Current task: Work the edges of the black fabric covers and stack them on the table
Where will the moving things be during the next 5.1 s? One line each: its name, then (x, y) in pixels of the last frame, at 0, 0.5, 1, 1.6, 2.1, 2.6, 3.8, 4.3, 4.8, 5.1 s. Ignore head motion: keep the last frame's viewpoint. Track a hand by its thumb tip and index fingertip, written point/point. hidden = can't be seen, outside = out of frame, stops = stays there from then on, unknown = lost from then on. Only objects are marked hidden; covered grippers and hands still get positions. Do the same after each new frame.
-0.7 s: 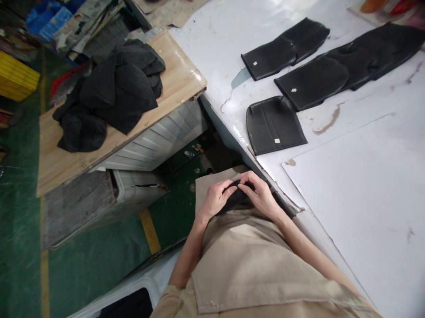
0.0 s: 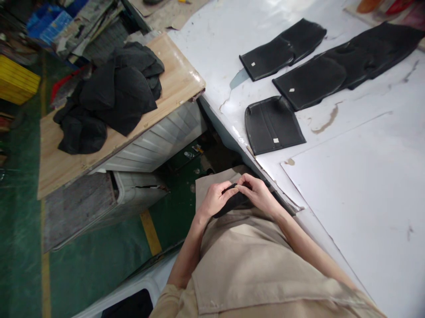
black fabric cover: (235, 200) (226, 201) (228, 200) (224, 194) (227, 195) (226, 194) hidden hidden hidden hidden
black fabric cover with white sticker: (274, 125) (274, 125) (274, 125) (274, 125) (274, 125) (274, 125) (270, 137) (254, 166) (243, 183) (243, 184)
left hand: (237, 189)/(228, 198) (223, 188)/(216, 199) (223, 187)/(220, 196) (200, 179)/(198, 189) (198, 179)/(202, 181) (197, 180)/(203, 184) (243, 187)/(242, 185) (239, 178)/(240, 170) (225, 184)/(226, 175) (222, 186)/(222, 174)
right hand: (237, 186)/(240, 190) (235, 191)/(238, 192) (233, 187)/(238, 191) (248, 179)/(251, 183) (250, 168)/(247, 176) (245, 170)/(242, 173) (258, 165)/(254, 154) (247, 180)/(246, 177) (262, 166)/(263, 169) (264, 169)/(263, 171)

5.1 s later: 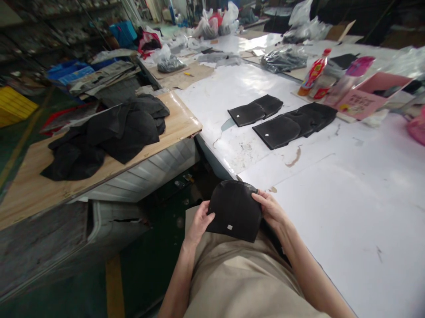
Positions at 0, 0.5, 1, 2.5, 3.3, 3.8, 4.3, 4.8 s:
black fabric cover with white sticker: (234, 210) (235, 222) (211, 218) (208, 225) stops
left hand: (215, 212)/(215, 201) (213, 203)/(214, 202) (207, 207)/(207, 208) (179, 209)/(186, 209) (185, 216)/(189, 220) (182, 220)/(184, 227) (180, 221)/(183, 230) (179, 221)/(182, 230)
right hand: (252, 195)/(251, 197) (239, 202)/(239, 203) (223, 209)/(226, 205) (215, 202)/(215, 204) (228, 202)/(230, 203) (226, 200)/(233, 204) stops

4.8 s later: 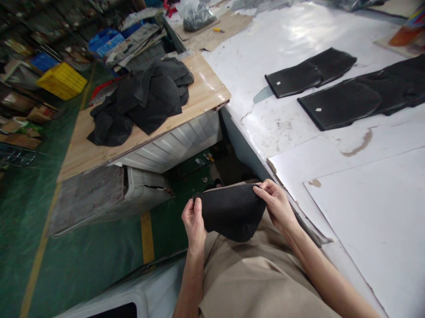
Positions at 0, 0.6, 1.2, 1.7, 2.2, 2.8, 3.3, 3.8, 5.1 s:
black fabric cover with white sticker: (232, 211) (237, 210) (234, 209) (235, 212) (237, 214) (241, 216) (242, 217) (239, 215) (236, 206)
left hand: (198, 200)/(200, 209) (206, 197)/(197, 188) (229, 189)/(230, 202) (235, 192)/(235, 199) (236, 195)/(237, 198) (241, 197)/(241, 201) (240, 197)/(241, 202) (238, 196)/(239, 200) (222, 189)/(219, 201)
right hand: (254, 187)/(262, 193) (250, 192)/(258, 196) (237, 201)/(244, 199) (240, 201)/(239, 202) (241, 202)/(240, 204) (243, 195)/(244, 189) (244, 196)/(244, 191) (245, 205)/(244, 201) (252, 198)/(250, 196)

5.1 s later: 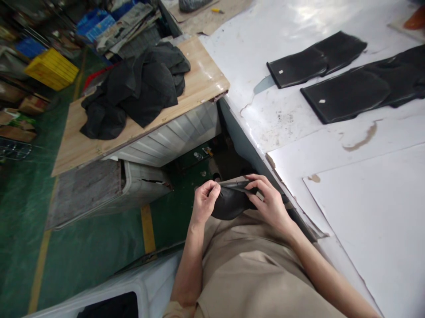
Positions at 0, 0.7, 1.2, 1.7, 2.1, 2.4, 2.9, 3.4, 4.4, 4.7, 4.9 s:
left hand: (219, 184)/(216, 196) (214, 187)/(209, 200) (214, 188)/(217, 198) (220, 193)/(217, 203) (219, 193)/(214, 203) (219, 192)/(215, 202) (216, 192)/(211, 203) (233, 194)/(231, 193) (234, 190)/(231, 197) stops
right hand: (249, 193)/(247, 191) (253, 188)/(257, 195) (254, 187)/(257, 194) (250, 187)/(254, 195) (252, 202)/(258, 199) (251, 192)/(259, 193) (246, 184)/(255, 189) (235, 189)/(243, 193) (237, 198)/(238, 199) (236, 198)/(238, 193) (238, 192)/(239, 188)

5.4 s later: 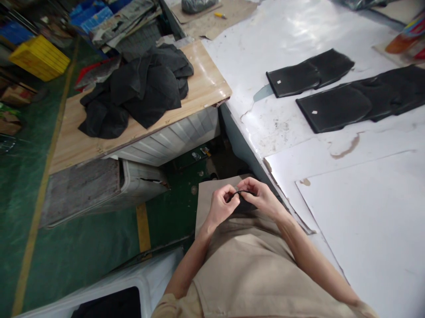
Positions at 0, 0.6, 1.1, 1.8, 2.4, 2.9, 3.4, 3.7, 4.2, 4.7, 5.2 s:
left hand: (238, 194)/(236, 200) (240, 194)/(238, 199) (238, 193)/(237, 199) (238, 193)/(235, 198) (240, 193)/(239, 199) (241, 197)/(242, 199) (249, 206)/(242, 200) (248, 201)/(243, 201) (246, 196)/(238, 206) (233, 193)/(222, 201) (232, 190)/(234, 198)
right hand: (241, 193)/(239, 188) (243, 193)/(243, 190) (244, 193)/(245, 192) (243, 201)/(243, 196) (243, 202)/(244, 198) (246, 202)/(249, 201) (248, 200)/(251, 201) (248, 193)/(250, 197) (245, 193)/(249, 197) (246, 198)/(250, 200) (241, 194)/(245, 197)

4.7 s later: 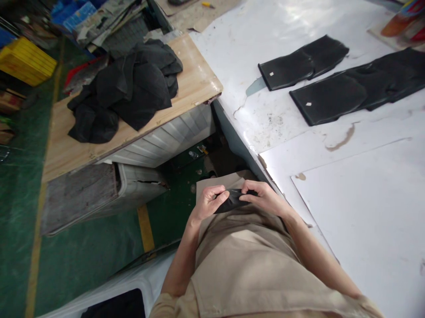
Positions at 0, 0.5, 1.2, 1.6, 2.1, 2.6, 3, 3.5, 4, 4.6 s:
black fabric cover with white sticker: (233, 201) (233, 199) (229, 201) (224, 204) (226, 203) (225, 203) (228, 203) (230, 203) (234, 190) (223, 188)
left hand: (228, 192)/(217, 202) (227, 190)/(229, 197) (220, 189)/(217, 198) (206, 186)/(202, 196) (222, 190)/(219, 199) (226, 192)/(221, 199) (214, 186)/(209, 195) (210, 187)/(204, 197) (226, 189)/(225, 187) (203, 179)/(199, 187)
right hand: (241, 198)/(245, 198) (236, 193)/(240, 196) (242, 194)/(248, 196) (249, 193)/(253, 193) (230, 191)/(235, 194) (231, 192)/(237, 194) (247, 185)/(253, 188) (253, 174)/(256, 184) (243, 173)/(251, 185) (261, 155)/(261, 163)

